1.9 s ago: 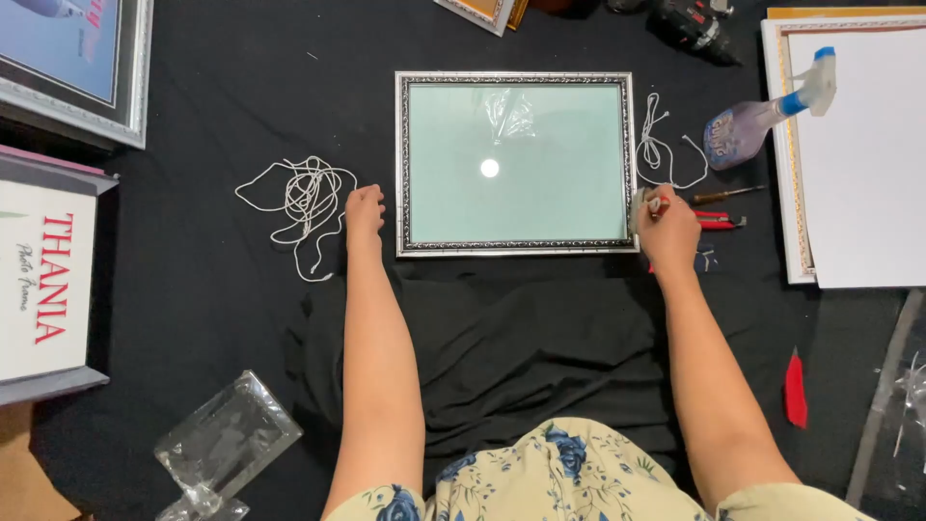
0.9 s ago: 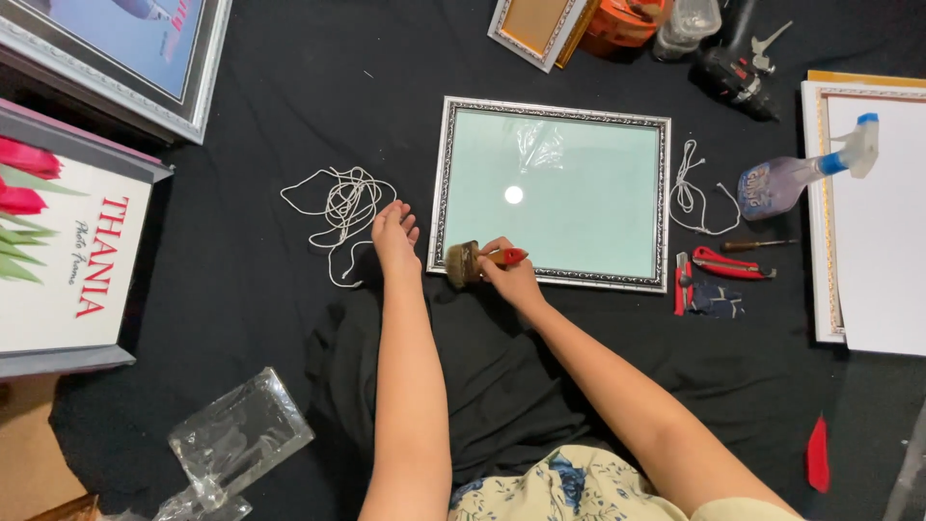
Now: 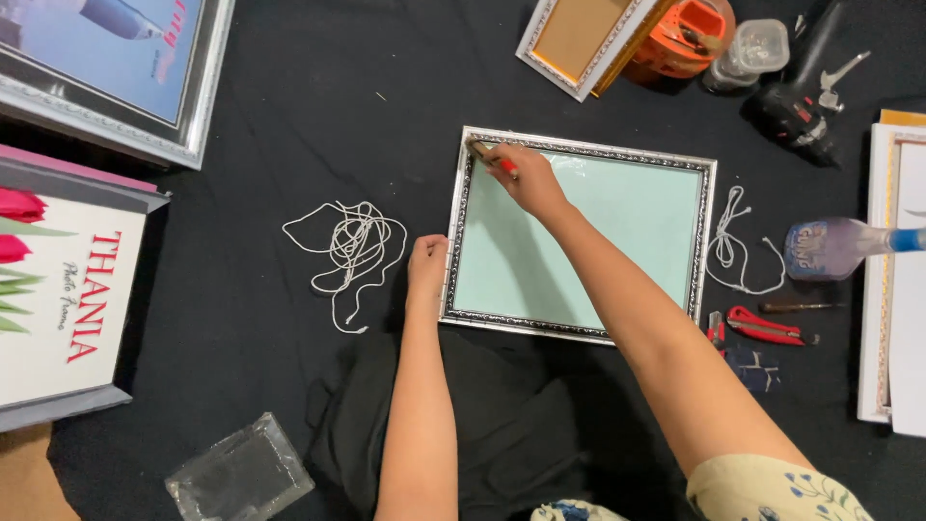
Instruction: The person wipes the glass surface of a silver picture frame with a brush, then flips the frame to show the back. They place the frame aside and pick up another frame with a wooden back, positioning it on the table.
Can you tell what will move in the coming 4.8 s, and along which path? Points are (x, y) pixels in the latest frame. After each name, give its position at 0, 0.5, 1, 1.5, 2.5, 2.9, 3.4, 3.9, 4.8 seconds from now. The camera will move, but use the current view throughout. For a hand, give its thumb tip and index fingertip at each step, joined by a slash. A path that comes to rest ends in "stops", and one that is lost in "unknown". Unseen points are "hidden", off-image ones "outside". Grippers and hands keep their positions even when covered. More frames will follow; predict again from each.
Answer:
paintbrush with red-tipped wooden handle: (492, 158) (682, 186) (708, 179) (696, 316) (567, 287) (497, 279) (494, 303) (705, 299) (682, 228)
left hand: (444, 242)/(443, 239) (446, 246)/(441, 244) (448, 253)/(441, 251) (446, 257)/(440, 256) (403, 259)/(407, 252) (398, 256)/(401, 249) (405, 254)/(406, 249) (418, 249)/(418, 244) (424, 243)/(424, 239)
right hand: (490, 170)/(488, 158) (687, 198)/(684, 187) (700, 187)/(706, 180) (692, 314)/(698, 312) (559, 276)/(578, 272) (492, 272)/(509, 266) (496, 305)/(496, 295) (704, 295)/(713, 294) (680, 224)/(690, 223)

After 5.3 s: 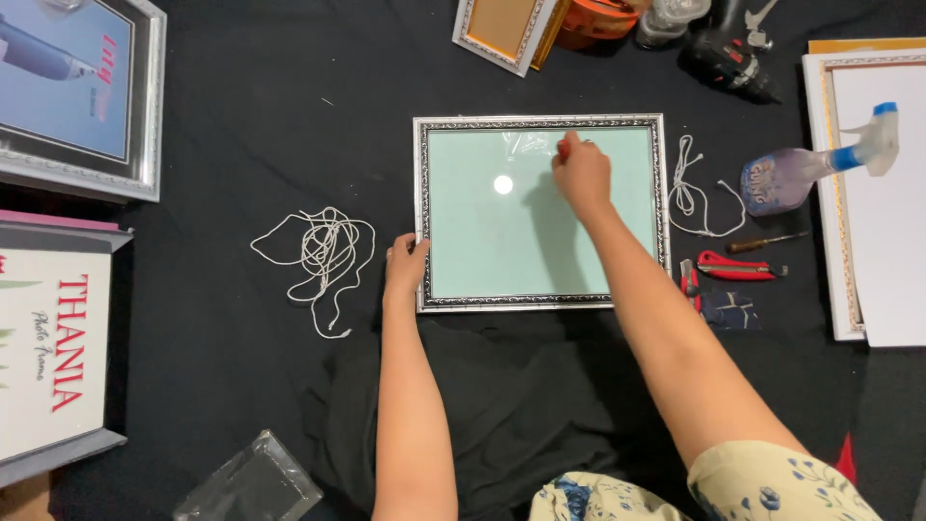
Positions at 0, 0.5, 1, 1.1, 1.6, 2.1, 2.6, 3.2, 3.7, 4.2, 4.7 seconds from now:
paintbrush with red-tipped wooden handle: (563, 149) (442, 124) (678, 113) (694, 102) (682, 119) (675, 221) (687, 272) (415, 290) (432, 221) (427, 113) (642, 116)
left hand: (424, 240)/(412, 238) (426, 238)/(414, 237) (424, 237)/(413, 238) (422, 237)/(414, 237) (426, 236)/(414, 237) (420, 239)/(407, 238) (375, 244)/(369, 237) (351, 248)/(353, 243) (369, 234)/(372, 228) (374, 224)/(383, 219) (381, 227)/(384, 225)
right hand: (559, 157)/(566, 154) (442, 117)/(442, 110) (690, 98)/(693, 98) (702, 91)/(705, 97) (697, 109)/(702, 111) (694, 218)/(695, 223) (679, 273)/(687, 271) (419, 288)/(422, 279) (431, 221)/(432, 216) (431, 102)/(435, 105) (657, 103)/(666, 101)

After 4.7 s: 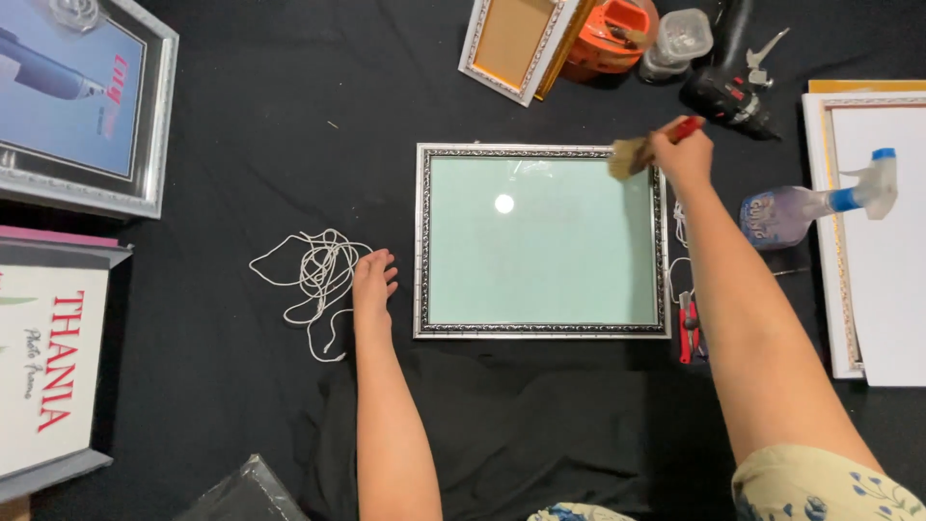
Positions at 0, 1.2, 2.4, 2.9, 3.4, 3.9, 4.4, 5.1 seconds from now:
paintbrush with red-tipped wooden handle: (647, 149) (664, 286) (429, 315) (501, 312) (620, 273) (440, 273) (664, 207) (467, 290)
left hand: (382, 254)/(385, 252) (423, 293)/(407, 287) (384, 281)/(382, 275) (387, 281)/(386, 276) (408, 275)/(405, 270) (400, 272)/(400, 269) (419, 264)/(415, 261) (403, 256)/(401, 252)
right hand: (663, 137)/(671, 136) (666, 277)/(678, 286) (430, 330)/(437, 311) (504, 308)/(504, 300) (613, 278)/(621, 276) (437, 270)/(440, 264) (659, 207)/(664, 208) (470, 284)/(463, 281)

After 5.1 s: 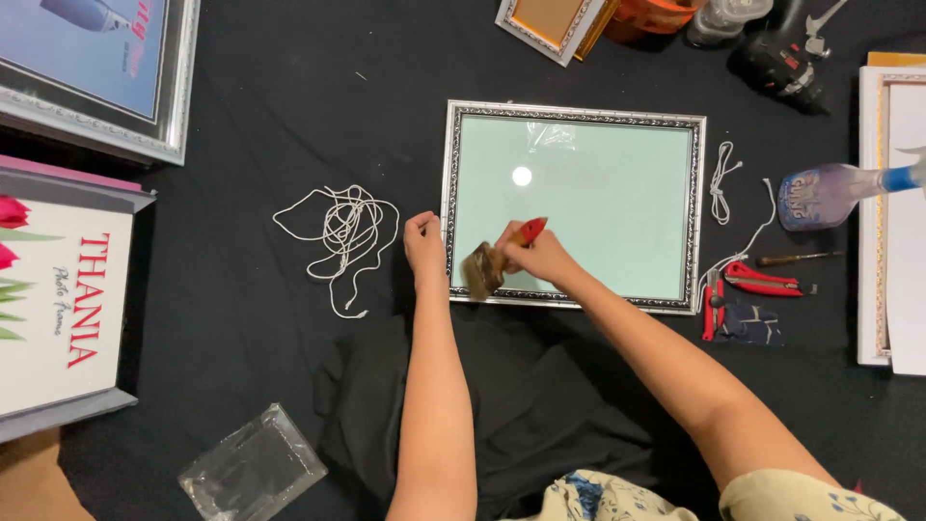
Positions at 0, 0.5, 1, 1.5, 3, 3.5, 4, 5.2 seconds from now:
paintbrush with red-tipped wooden handle: (498, 258) (493, 120) (713, 137) (694, 194) (527, 230) (500, 174) (668, 123) (601, 210)
left hand: (434, 220)/(432, 216) (444, 219)/(441, 216) (444, 221)/(441, 218) (440, 222)/(436, 219) (412, 232)/(412, 225) (424, 224)/(423, 219) (435, 215)/(436, 212) (440, 237)/(433, 235)
right hand: (501, 251)/(494, 248) (497, 111)/(499, 108) (732, 119)/(738, 125) (698, 195)/(703, 191) (526, 226)/(528, 219) (498, 173)/(499, 162) (675, 113)/(680, 109) (612, 208)/(612, 200)

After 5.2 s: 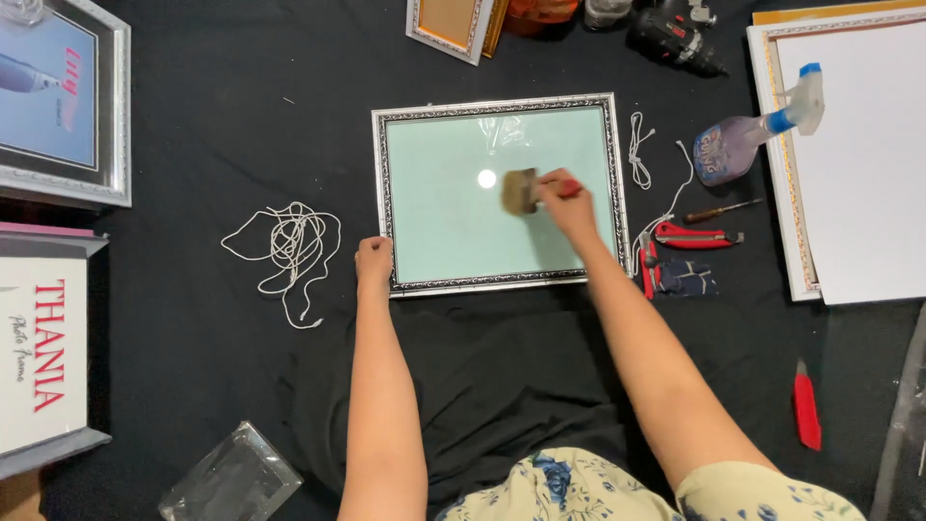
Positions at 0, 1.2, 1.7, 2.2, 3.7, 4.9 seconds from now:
silver picture frame with pale green glass: (501, 194) (498, 193) (499, 190) (500, 196) (504, 206) (489, 212)
paintbrush with red-tipped wooden handle: (534, 191) (663, 169) stops
left hand: (389, 239)/(384, 239) (397, 246)/(377, 249) (396, 236)/(384, 246) (389, 230)/(382, 248) (361, 246)/(348, 231) (382, 252)/(355, 257)
right hand: (543, 188)/(542, 179) (653, 208)/(648, 189) (609, 223)/(627, 212) (623, 201)/(628, 217) (641, 216)/(659, 194) (609, 222)/(625, 190)

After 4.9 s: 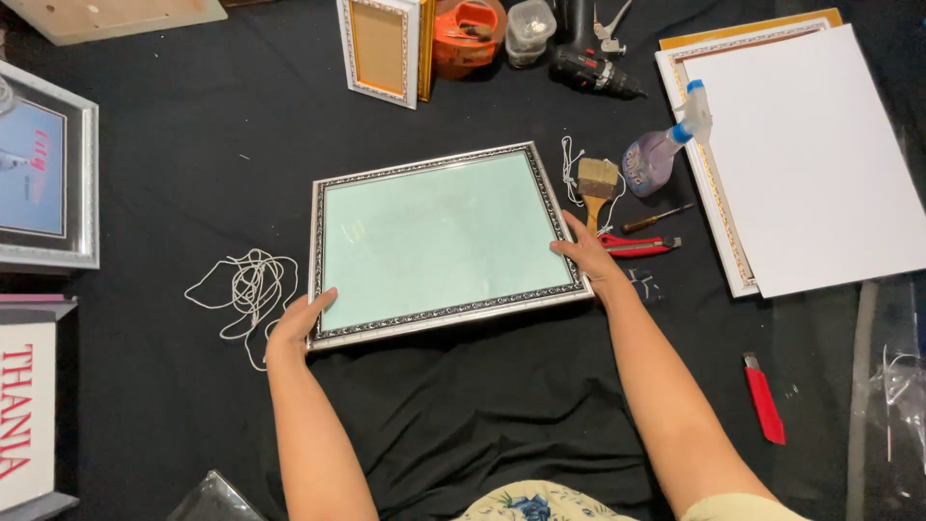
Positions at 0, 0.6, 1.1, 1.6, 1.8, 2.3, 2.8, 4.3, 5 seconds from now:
silver picture frame with pale green glass: (441, 243) (431, 231) (429, 224) (433, 228) (434, 229) (433, 229) (433, 226) (422, 217) (434, 219)
paintbrush with red-tipped wooden handle: (596, 190) (596, 192) (607, 187) (585, 253) (585, 237) (568, 274) (532, 124) (352, 115) (551, 117)
left hand: (334, 290)/(314, 298) (336, 267)/(327, 279) (344, 267)/(330, 284) (343, 264)/(334, 286) (338, 265)/(332, 286) (330, 257)/(330, 280) (330, 252)/(331, 280) (294, 246)/(322, 259) (324, 252)/(332, 277)
right hand: (554, 243)/(568, 211) (573, 229)/(579, 217) (614, 215)/(616, 212) (591, 215)/(603, 229) (592, 215)/(607, 219) (581, 248)/(592, 256) (541, 93)/(552, 102) (368, 86)/(381, 91) (569, 93)/(579, 102)

